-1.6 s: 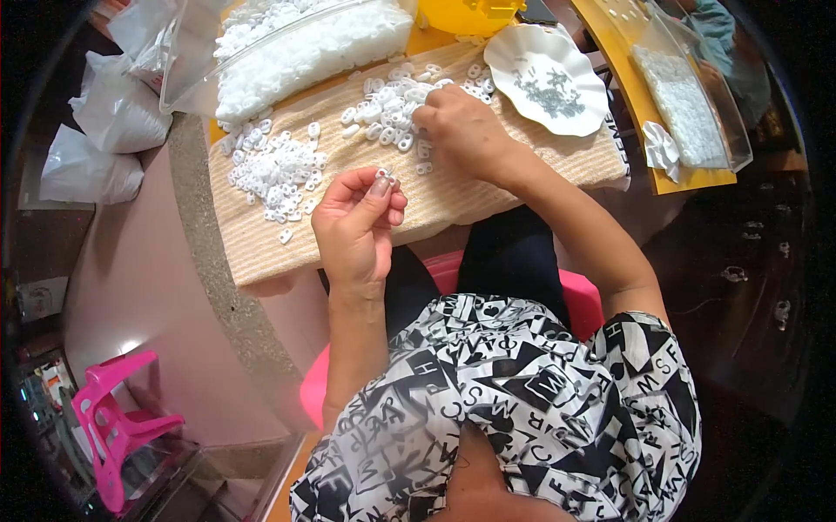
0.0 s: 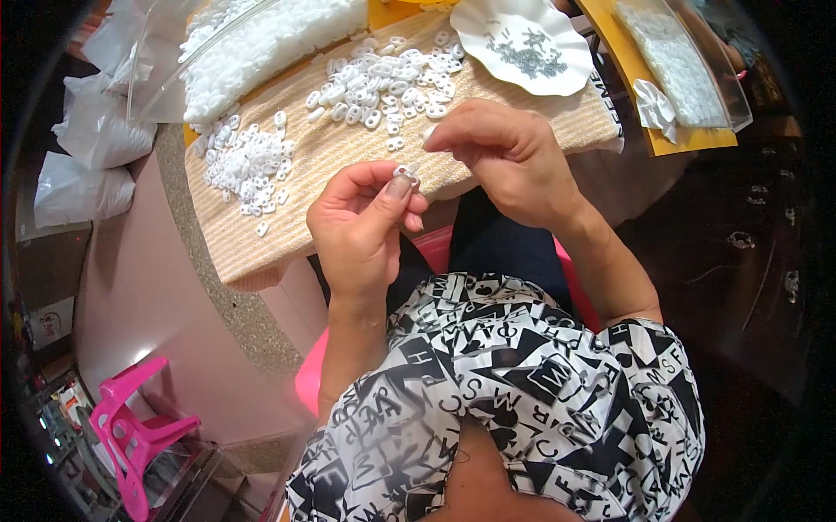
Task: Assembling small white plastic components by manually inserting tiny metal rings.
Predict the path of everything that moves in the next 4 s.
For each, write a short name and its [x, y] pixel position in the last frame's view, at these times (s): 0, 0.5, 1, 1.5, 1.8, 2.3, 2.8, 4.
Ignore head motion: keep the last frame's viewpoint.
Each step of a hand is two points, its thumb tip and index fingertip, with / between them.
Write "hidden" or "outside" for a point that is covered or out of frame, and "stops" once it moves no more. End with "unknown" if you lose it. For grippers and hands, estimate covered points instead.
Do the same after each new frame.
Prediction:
small white plastic insert: [405, 172] [412, 180] [402, 176] [414, 181] [416, 182] [414, 180] [419, 184] [424, 209]
white oval plastic housing: [430, 132] [424, 150] [429, 132] [432, 160] [433, 163] [425, 163] [424, 168] [428, 203]
left hand: [397, 181]/[396, 166] [409, 189]/[408, 175] [393, 185]/[392, 171] [406, 189]/[402, 173] [410, 190]/[406, 176] [412, 188]/[408, 176] [413, 190]/[412, 173] [436, 221]/[418, 197]
right hand: [453, 142]/[437, 130] [441, 187]/[437, 167] [452, 152]/[441, 144] [444, 165]/[430, 150] [446, 168]/[431, 153] [443, 171]/[429, 152] [441, 170]/[427, 157] [438, 208]/[434, 200]

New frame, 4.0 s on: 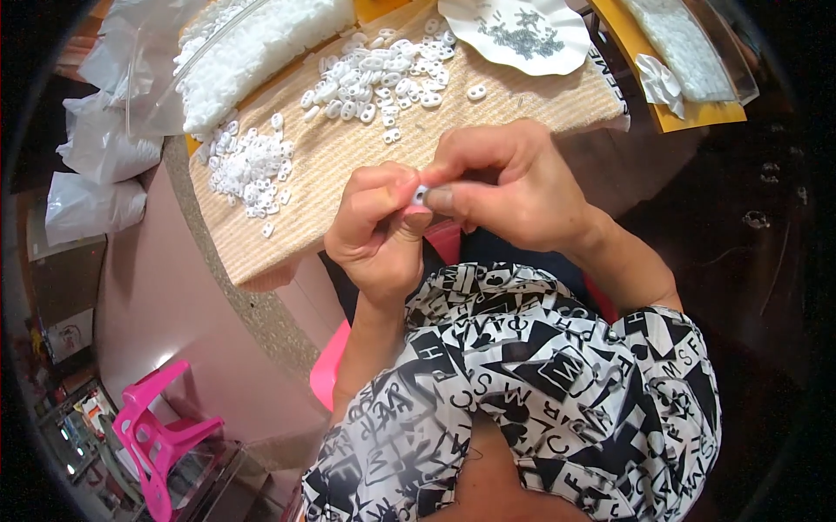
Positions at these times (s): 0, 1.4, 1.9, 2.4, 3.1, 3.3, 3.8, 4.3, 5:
small white plastic insert: hidden hidden hidden hidden hidden hidden [435, 140] [450, 163] [440, 184]
tiny metal spring: hidden hidden hidden hidden hidden hidden [460, 137] [458, 150] [454, 171]
left hand: [431, 211]/[411, 188] [322, 160]/[317, 150] [291, 126]/[289, 116] [302, 106]/[303, 96] [365, 118]/[364, 114] [369, 118]/[367, 110] [428, 146]/[423, 135] [427, 151]/[421, 146] [438, 194]/[428, 173]
right hand: [433, 197]/[429, 190] [504, 11]/[500, 4] [500, 9]/[497, 6] [534, 21]/[526, 17] [470, 153]/[463, 154] [468, 149]/[463, 150] [472, 141]/[468, 140] [471, 154]/[472, 147] [464, 165]/[458, 170]

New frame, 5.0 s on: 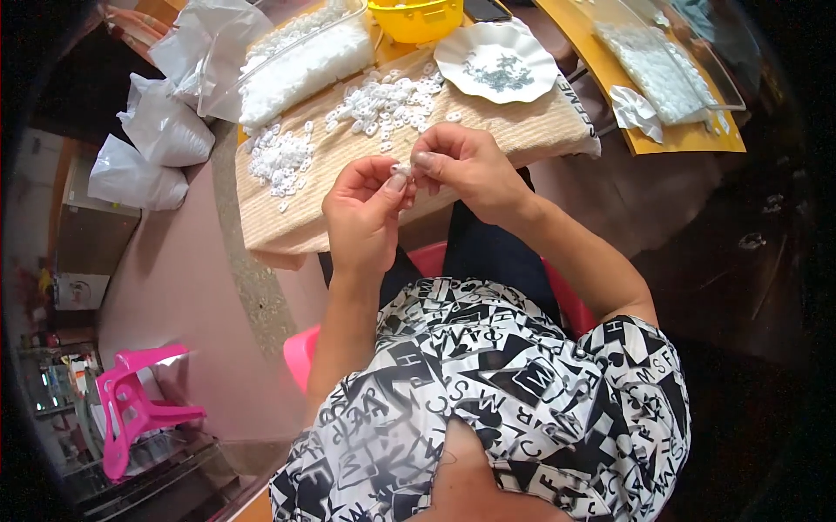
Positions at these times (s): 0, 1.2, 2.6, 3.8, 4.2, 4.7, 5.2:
small white plastic insert: [401, 170] [415, 191] [421, 176] [398, 162] [392, 160] [385, 161] [393, 162]
left hand: [398, 176]/[394, 161] [411, 190]/[412, 182] [418, 178]/[420, 172] [397, 166]/[397, 158] [389, 165]/[389, 156] stops
right hand: [419, 156]/[418, 163] [431, 172]/[429, 174] [427, 168]/[426, 172] [437, 137]/[432, 133] [403, 144]/[402, 140] [435, 133]/[443, 131] [419, 138]/[407, 133]

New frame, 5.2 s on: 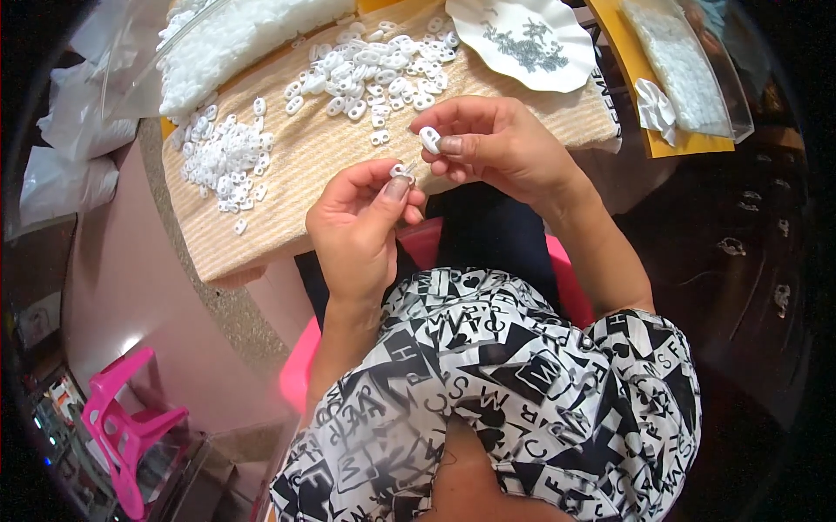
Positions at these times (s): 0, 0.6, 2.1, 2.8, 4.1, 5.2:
small white plastic insert: [402, 171] [407, 179] [415, 217] [414, 197] hidden hidden
white oval plastic housing: [430, 140] [427, 162] [419, 207] [416, 186] hidden hidden
left hand: [398, 182]/[394, 164] [404, 189]/[400, 168] [420, 229]/[410, 193] [403, 206]/[403, 171] [322, 166]/[317, 152] [377, 145]/[378, 136]
right hand: [444, 142]/[420, 126] [440, 169]/[416, 150] [432, 207]/[433, 204] [432, 180]/[428, 179] [502, 15]/[501, 7] [517, 40]/[508, 32]

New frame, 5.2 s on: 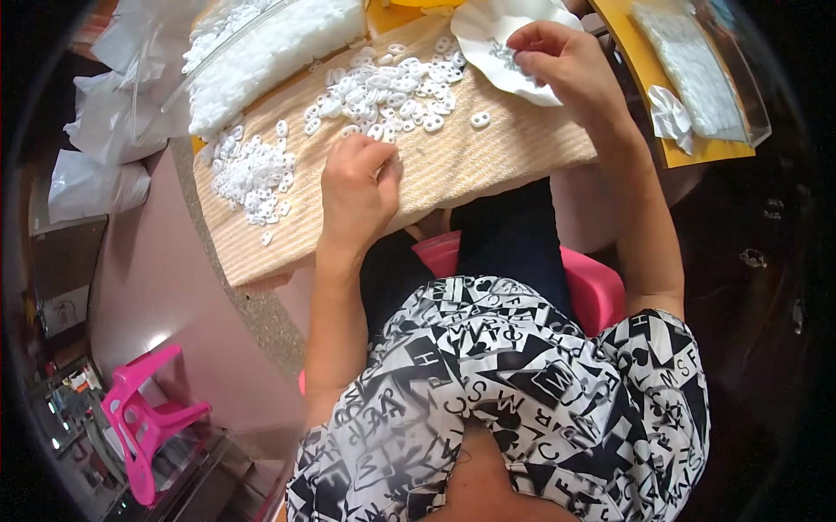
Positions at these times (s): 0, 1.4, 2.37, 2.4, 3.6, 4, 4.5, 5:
small white plastic insert: hidden [409, 185] [424, 202] [425, 202] [415, 201] [422, 199] [425, 208] [416, 187]
tiny metal spring: hidden [432, 177] [432, 192] [432, 192] [428, 192] [429, 195] [426, 201] hidden
left hand: [392, 163]/[393, 155] [403, 200]/[404, 181] [416, 214]/[412, 189] [417, 214]/[413, 190] [411, 205]/[408, 189] [417, 206]/[413, 189] [422, 213]/[419, 204] [411, 196]/[404, 185]
right hand: [521, 56]/[512, 48] [448, 178]/[436, 169] [443, 192]/[442, 195] [442, 192]/[442, 196] [439, 194]/[430, 190] [440, 194]/[436, 192] [433, 203]/[433, 203] [439, 182]/[427, 180]

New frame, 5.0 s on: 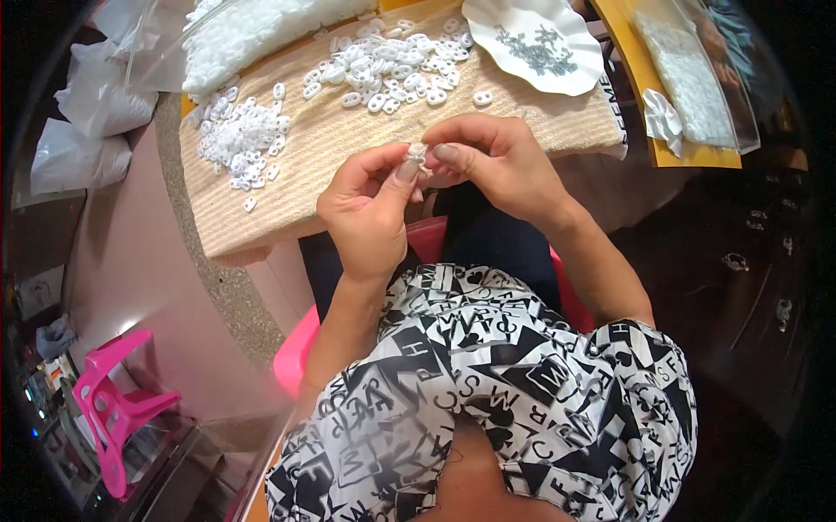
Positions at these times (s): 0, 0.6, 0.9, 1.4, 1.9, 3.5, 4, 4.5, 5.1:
small white plastic insert: [417, 154] [355, 143] [351, 142] [374, 147] [423, 168] [425, 175] [429, 177] [431, 190] hidden
white oval plastic housing: hidden hidden hidden [427, 67] [429, 150] [440, 162] [432, 163] [438, 180] [437, 192]
left hand: [410, 163]/[404, 152] [358, 151]/[350, 137] [350, 150]/[343, 134] [371, 154]/[364, 137] [413, 178]/[416, 156] [418, 182]/[415, 163] [422, 186]/[417, 165] [439, 200]/[427, 161] [442, 207]/[432, 181]
right hand: [441, 150]/[428, 148] [456, 90]/[449, 79] [397, 65]/[386, 61] [427, 53]/[419, 56] [443, 149]/[437, 143] [452, 165]/[446, 154] [445, 166]/[434, 157] [450, 177]/[443, 171] [442, 194]/[445, 192]

